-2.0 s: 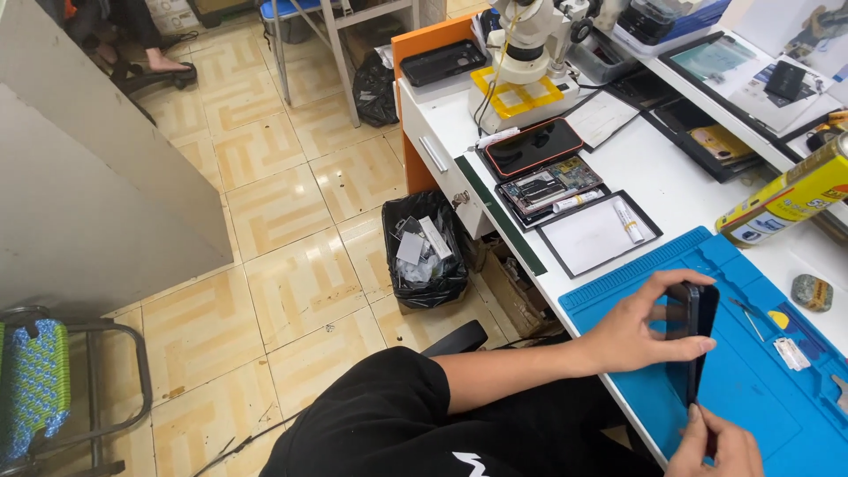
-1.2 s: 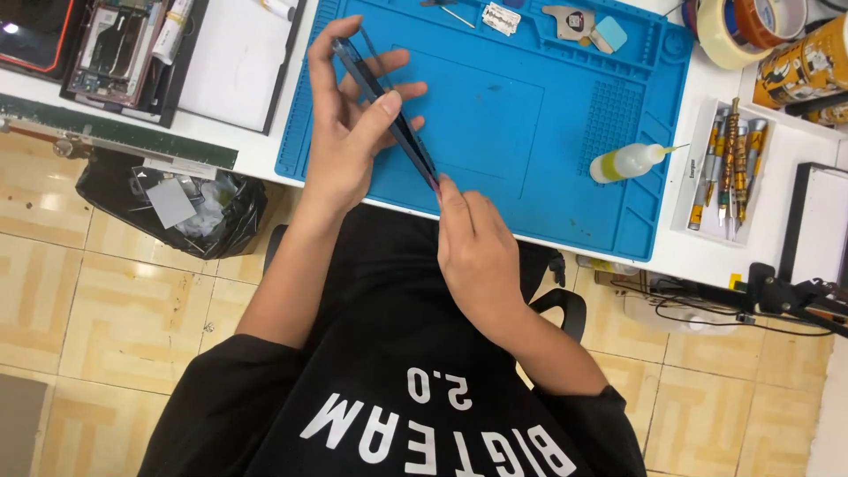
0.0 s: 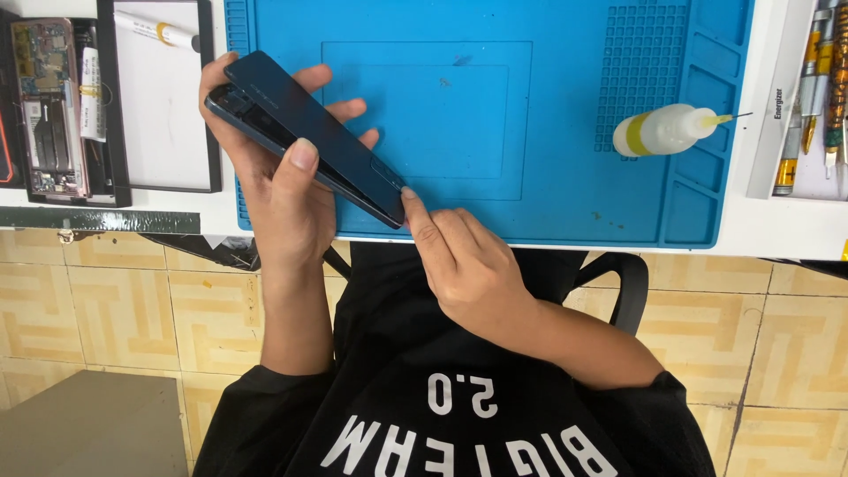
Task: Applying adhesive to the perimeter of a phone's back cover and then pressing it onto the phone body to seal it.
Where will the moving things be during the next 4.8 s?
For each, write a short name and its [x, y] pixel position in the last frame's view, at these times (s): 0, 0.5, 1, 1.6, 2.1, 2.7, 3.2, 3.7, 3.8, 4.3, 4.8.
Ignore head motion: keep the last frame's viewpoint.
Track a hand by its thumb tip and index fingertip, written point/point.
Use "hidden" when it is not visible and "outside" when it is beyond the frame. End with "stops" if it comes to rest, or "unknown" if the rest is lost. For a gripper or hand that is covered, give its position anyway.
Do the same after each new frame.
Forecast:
black phone body: [302, 158] [303, 159] [303, 158] [302, 160] [303, 157] [304, 157] [302, 154] [305, 154] [306, 153] [303, 225] [310, 233]
dark phone back cover: [315, 125] [319, 133] [318, 133] [317, 133] [317, 132] [318, 130] [319, 127] [321, 127] [323, 126] [316, 193] [328, 202]
purple plastic pry pick: hidden hidden hidden hidden hidden hidden hidden hidden hidden [507, 181] [520, 194]
left hand: [311, 136]/[236, 64] [310, 134]/[242, 62] [308, 130]/[238, 63] [307, 133]/[232, 61] [308, 128]/[235, 61] [316, 133]/[236, 64] [312, 125]/[237, 64] [315, 125]/[236, 57] [315, 123]/[239, 56] [327, 211]/[221, 142] [340, 226]/[238, 152]
right hand: [411, 221]/[406, 192] [415, 221]/[407, 203] [410, 216]/[407, 200] [415, 216]/[407, 196] [414, 211]/[408, 192] [416, 212]/[412, 190] [421, 212]/[412, 193] [419, 212]/[414, 194] [420, 210]/[414, 201] [500, 176]/[535, 138] [401, 281]/[378, 167]

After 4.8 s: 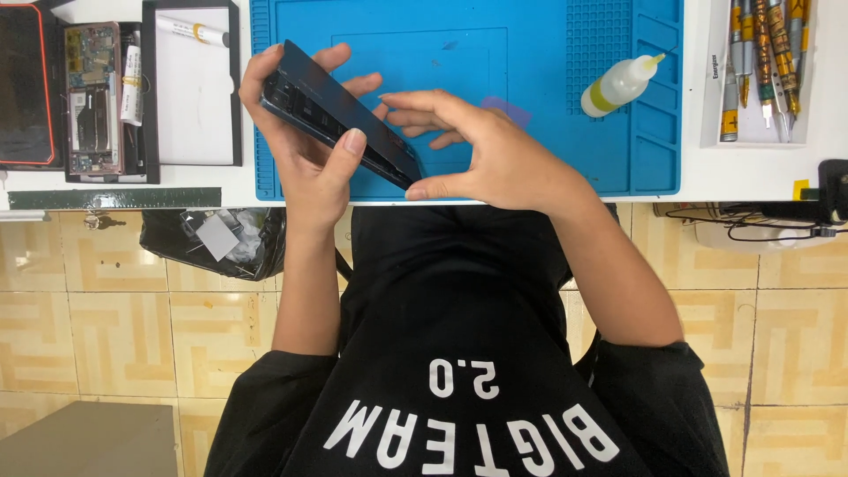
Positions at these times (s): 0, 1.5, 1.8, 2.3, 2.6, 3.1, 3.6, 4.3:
black phone body: [337, 135] [316, 124] [319, 122] [339, 109] [339, 106] [340, 103] stops
dark phone back cover: [351, 107] [332, 102] [335, 98] [355, 84] [355, 82] stops
purple plastic pry pick: [505, 111] [502, 103] [506, 102] [437, 149] [432, 149] [428, 139] hidden hidden
left hand: [360, 131]/[283, 59] [304, 87]/[282, 29] [308, 85]/[284, 28] [355, 80]/[296, 27] stops
right hand: [409, 198]/[388, 97] [501, 111]/[511, 88] [497, 111]/[517, 92] [446, 156]/[441, 145] [439, 151]/[437, 146] [436, 143]/[431, 139] stops

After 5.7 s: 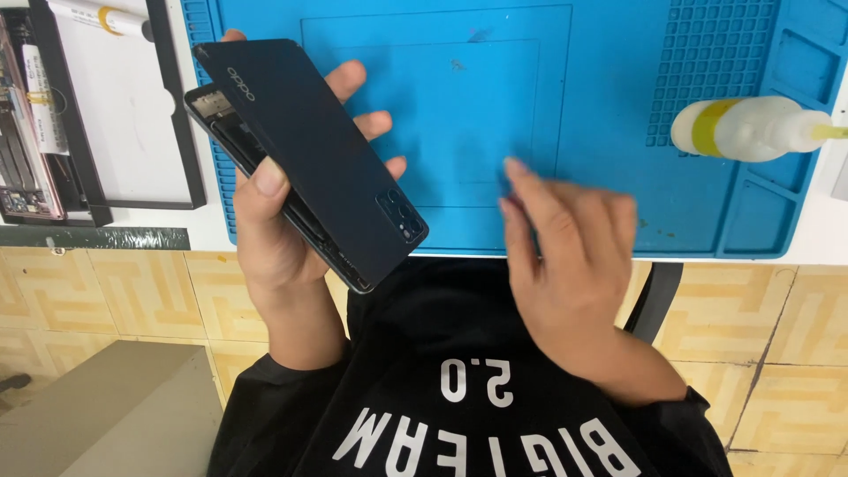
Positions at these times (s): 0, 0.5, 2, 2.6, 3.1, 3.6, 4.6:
black phone body: [281, 196] [304, 174] [304, 168] [265, 221] [263, 232] [296, 174] [305, 165]
dark phone back cover: [313, 156] [322, 130] [319, 127] [288, 174] [280, 191] [311, 132] [320, 124]
purple plastic pry pick: [511, 199] [556, 171] [556, 171] [556, 171] [556, 171] [548, 170] [452, 196]
needle-tip squeeze bottle with yellow band: [745, 129] [745, 129] [526, 251] [759, 175] [769, 141] [757, 141] [757, 141]
left hand: [283, 167]/[240, 47] [332, 151]/[208, 58] [322, 142]/[211, 64] [260, 204]/[275, 86] [250, 225]/[192, 85] [319, 154]/[202, 64] [329, 142]/[210, 61]
right hand: [502, 193]/[515, 167] [663, 121]/[830, 99] [499, 276]/[504, 203] [711, 170]/[811, 143] [726, 153]/[815, 151] [524, 181]/[562, 150] [476, 207]/[456, 196]

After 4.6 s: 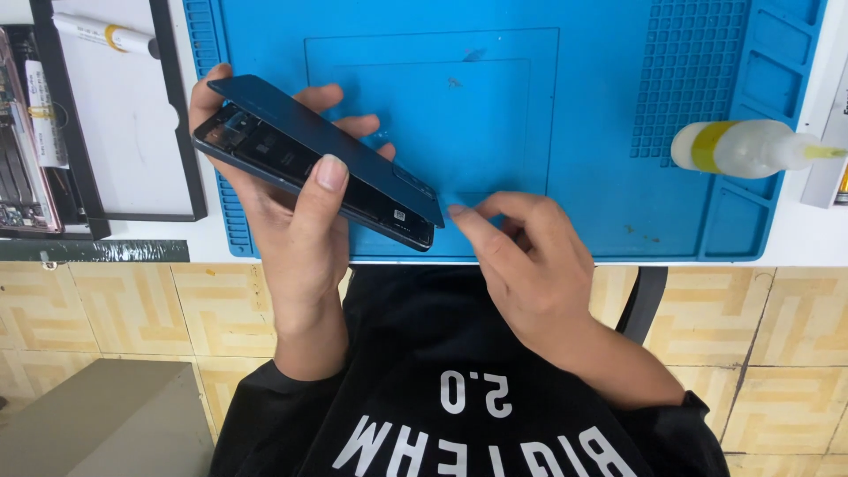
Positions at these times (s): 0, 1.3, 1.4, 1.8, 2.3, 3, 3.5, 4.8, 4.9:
black phone body: [313, 179] [313, 179] [314, 179] [268, 243] [373, 363] [439, 321] [454, 291] [517, 280] [512, 291]
dark phone back cover: [327, 140] [328, 141] [329, 141] [268, 203] [354, 422] [420, 311] [385, 294] [416, 328] [397, 322]
purple plastic pry pick: [452, 207] [444, 200] [445, 200] [495, 163] [531, 137] stops
left hand: [339, 157]/[222, 81] [342, 157]/[222, 87] [343, 159]/[223, 85] [268, 226]/[118, 183] [390, 399]/outside [438, 374]/[371, 334] [362, 337]/[355, 301] [388, 353]/[382, 346] [377, 334]/[365, 332]
right hand: [475, 217]/[456, 207] [467, 197]/[449, 202] [472, 194]/[451, 202] [511, 193]/[507, 178] [495, 304]/[405, 224] [498, 276]/[415, 211] [525, 262]/[405, 231] [583, 289]/[501, 221] [571, 311]/[498, 234]

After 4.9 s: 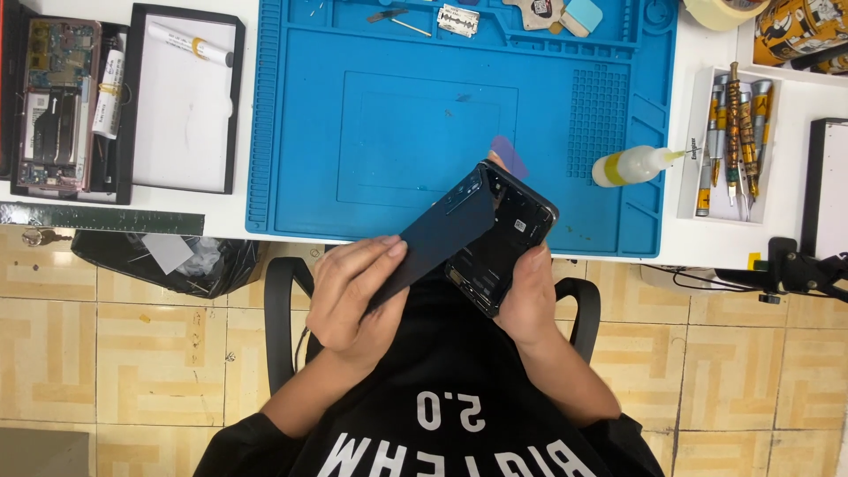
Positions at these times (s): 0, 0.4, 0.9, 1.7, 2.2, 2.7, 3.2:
black phone body: [504, 241] [499, 248] [496, 256] [517, 247] [459, 238] [423, 180] [433, 172]
dark phone back cover: [427, 241] [394, 234] [360, 223] [191, 223] [141, 159] [160, 135] [179, 124]
left hand: [407, 255]/[402, 245] [372, 249]/[372, 240] [343, 248]/[321, 246] [191, 252]/[111, 216] [186, 185]/[84, 154] [202, 175]/[122, 144] [223, 164]/[168, 146]
right hand: [548, 244]/[492, 204] [548, 214]/[452, 193] [541, 210]/[480, 163] [577, 200]/[485, 174] [517, 175]/[426, 187] [417, 134]/[424, 118] [454, 156]/[461, 135]

